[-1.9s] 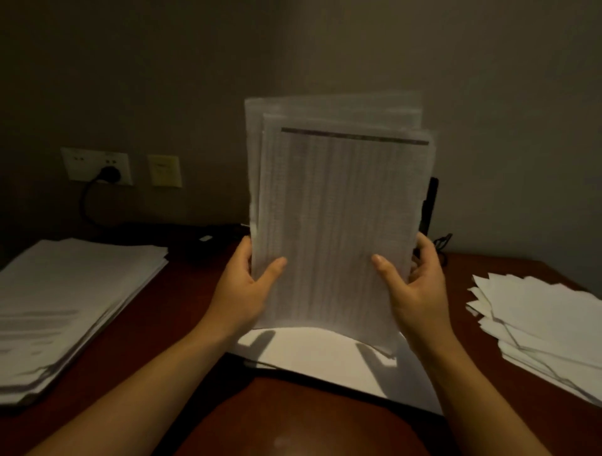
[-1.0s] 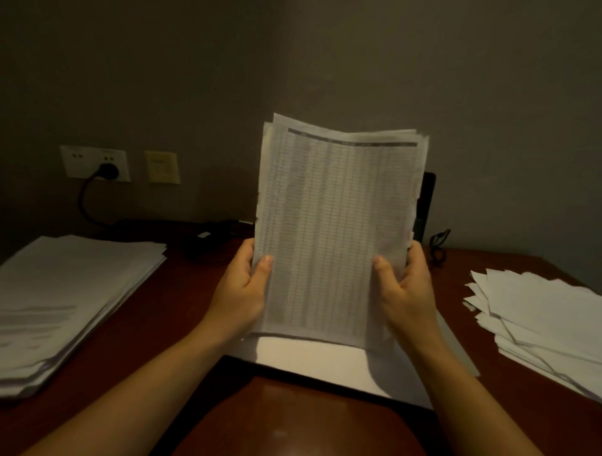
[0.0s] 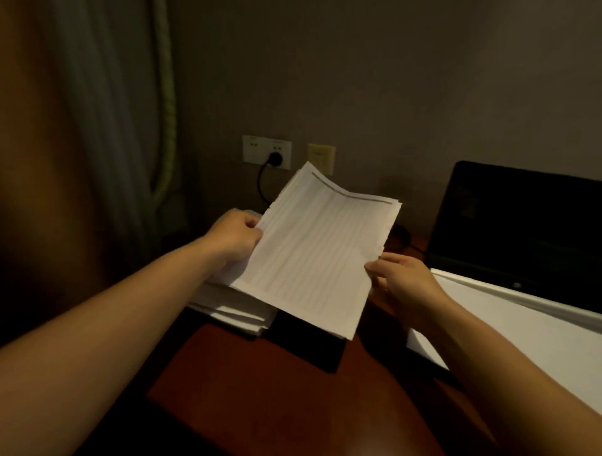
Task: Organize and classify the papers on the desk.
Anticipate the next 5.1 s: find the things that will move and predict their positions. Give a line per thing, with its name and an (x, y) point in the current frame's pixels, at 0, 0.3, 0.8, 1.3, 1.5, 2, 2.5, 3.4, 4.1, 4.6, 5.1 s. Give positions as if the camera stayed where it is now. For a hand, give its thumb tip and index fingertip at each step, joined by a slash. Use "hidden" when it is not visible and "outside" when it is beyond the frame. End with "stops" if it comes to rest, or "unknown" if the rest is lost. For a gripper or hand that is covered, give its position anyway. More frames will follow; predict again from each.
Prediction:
sheaf of papers printed with tables: (315, 252) (268, 262) (261, 264) (240, 258) stops
sheaf of blank white papers: (531, 334) (531, 334) (531, 334) (531, 334) (555, 360) (574, 360) (581, 357) (559, 340) (561, 350) (575, 361) (576, 350)
left hand: (262, 229)/(268, 235) (214, 236)/(219, 238) (212, 246)/(209, 231) (432, 299)/(405, 300) (463, 305)/(422, 313) (443, 294)/(418, 322) (458, 296)/(441, 319) (429, 292)/(405, 312) (430, 275)/(415, 298) (438, 318)/(416, 325) (430, 270)/(416, 297)
right hand: (367, 269)/(363, 273) (311, 265)/(315, 260) (297, 269)/(301, 268) (481, 318)/(478, 316) (502, 343)/(491, 331) (477, 391)/(461, 321) (479, 360)/(471, 315) (503, 351)/(493, 349) (475, 369)/(465, 329) (502, 366)/(498, 308) (481, 357)/(473, 310)

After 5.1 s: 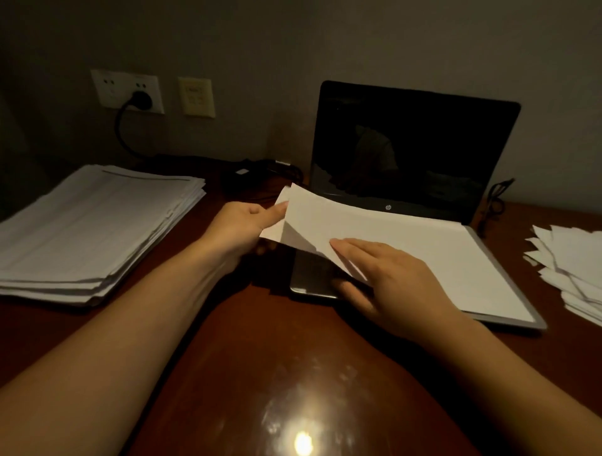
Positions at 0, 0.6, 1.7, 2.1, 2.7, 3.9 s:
sheaf of blank white papers: (395, 249) (367, 198) (358, 246) (369, 194) (390, 140) (278, 199)
left hand: (290, 200)/(281, 231) (309, 204)/(293, 185) (313, 242)/(309, 227) (309, 189)/(310, 165) (309, 161)/(301, 129) (213, 182)/(224, 175)
right hand: (334, 275)/(330, 233) (392, 219)/(382, 222) (413, 226)/(412, 208) (429, 203)/(427, 187) (437, 184)/(457, 160) (336, 196)/(333, 186)

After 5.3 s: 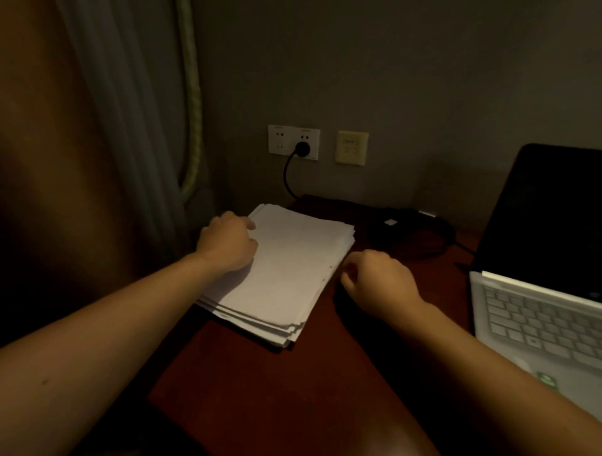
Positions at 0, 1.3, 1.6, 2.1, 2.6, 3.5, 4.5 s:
sheaf of blank white papers: (280, 263) hidden hidden hidden hidden (317, 278) (317, 278)
left hand: (253, 238)/(253, 224) outside outside outside outside (486, 304)/(464, 276) (511, 317)/(531, 331)
right hand: (342, 267)/(346, 269) outside outside outside outside (557, 402)/(538, 337) outside/(578, 307)

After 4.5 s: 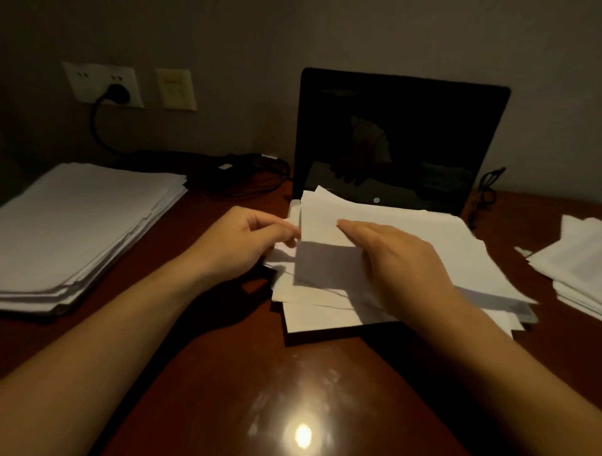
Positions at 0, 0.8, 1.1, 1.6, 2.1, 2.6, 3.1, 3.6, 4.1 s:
sheaf of creased white papers: (395, 249) (390, 252) (387, 251) (393, 247) (395, 250) (389, 217) (385, 247) (389, 248) (396, 253)
left hand: (290, 225)/(302, 232) (268, 216)/(255, 241) (278, 221)/(277, 235) (282, 207)/(281, 231) (287, 243)/(271, 240) (275, 231)/(268, 243) (249, 204)/(243, 206) (255, 196)/(256, 210) (277, 235)/(260, 245)
right hand: (362, 243)/(336, 205) (356, 243)/(343, 224) (343, 256)/(328, 239) (333, 266)/(320, 222) (347, 258)/(331, 218) (358, 252)/(341, 223) (347, 264)/(330, 225) (306, 277)/(319, 226) (349, 250)/(345, 202)

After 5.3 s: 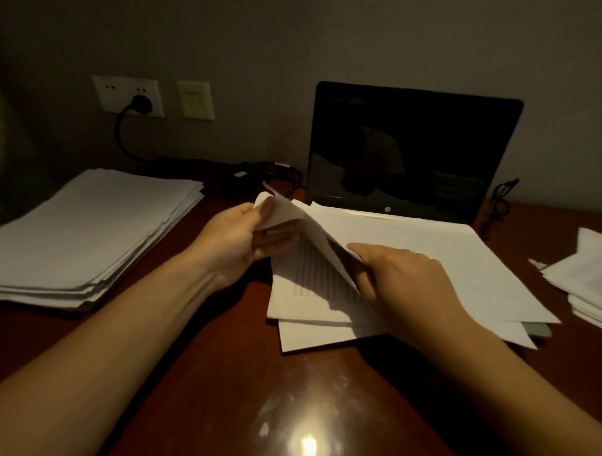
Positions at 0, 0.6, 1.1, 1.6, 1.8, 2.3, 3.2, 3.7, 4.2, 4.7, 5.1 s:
sheaf of creased white papers: (404, 259) (371, 205) (383, 248) (362, 247) (360, 208) (388, 145) (371, 150) (360, 164) (386, 169) (390, 167) (381, 182)
left hand: (272, 200)/(283, 211) (333, 255)/(356, 251) (350, 186)/(354, 179) (333, 229)/(338, 204) (325, 199)/(322, 166) (329, 179)/(326, 156) (330, 176)/(322, 148) (326, 172)/(304, 139) (320, 175)/(313, 140) (328, 183)/(336, 171) (316, 183)/(333, 180)
right hand: (347, 253)/(345, 258) (394, 235)/(381, 228) (456, 191)/(422, 190) (425, 227)/(419, 220) (424, 225)/(418, 222) (472, 181)/(467, 172) (464, 186)/(476, 164) (472, 180)/(444, 197) (456, 186)/(490, 152) (432, 204)/(454, 175) (441, 203)/(448, 181)

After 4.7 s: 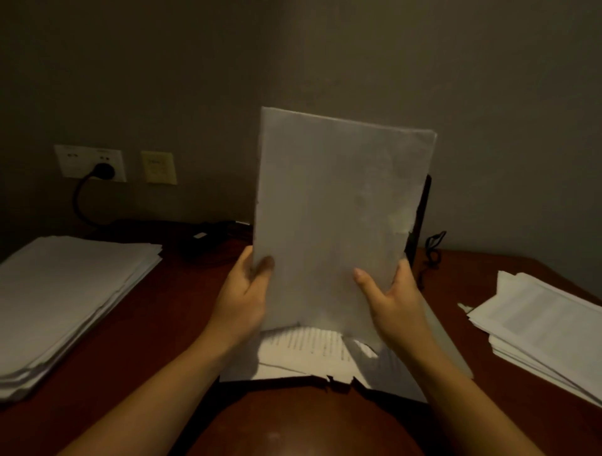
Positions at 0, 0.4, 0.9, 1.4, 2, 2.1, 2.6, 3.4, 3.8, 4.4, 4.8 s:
sheaf of creased white papers: (337, 226) (331, 238) (277, 277) (160, 277) (90, 300) (91, 300) (49, 293) stops
sheaf of papers printed with text: (327, 357) (327, 357) (327, 357) (327, 357) (327, 357) (327, 357) (327, 357) (335, 318) (340, 325) (331, 321) (320, 318)
left hand: (271, 254)/(278, 242) (261, 253)/(277, 249) (197, 273)/(212, 280) (36, 281)/(45, 294) outside outside (121, 289)/(131, 289) (268, 293)/(263, 317) (283, 328)/(283, 297) (258, 314)/(238, 333) (250, 284)/(251, 297)
right hand: (359, 268)/(374, 243) (368, 266)/(371, 247) (321, 283)/(310, 279) (180, 284)/(171, 287) (80, 299)/(99, 305) (74, 299)/(97, 307) (182, 293)/(198, 300) (278, 363)/(283, 302) (282, 352)/(291, 294) (333, 308)/(327, 301) (286, 358)/(282, 307)

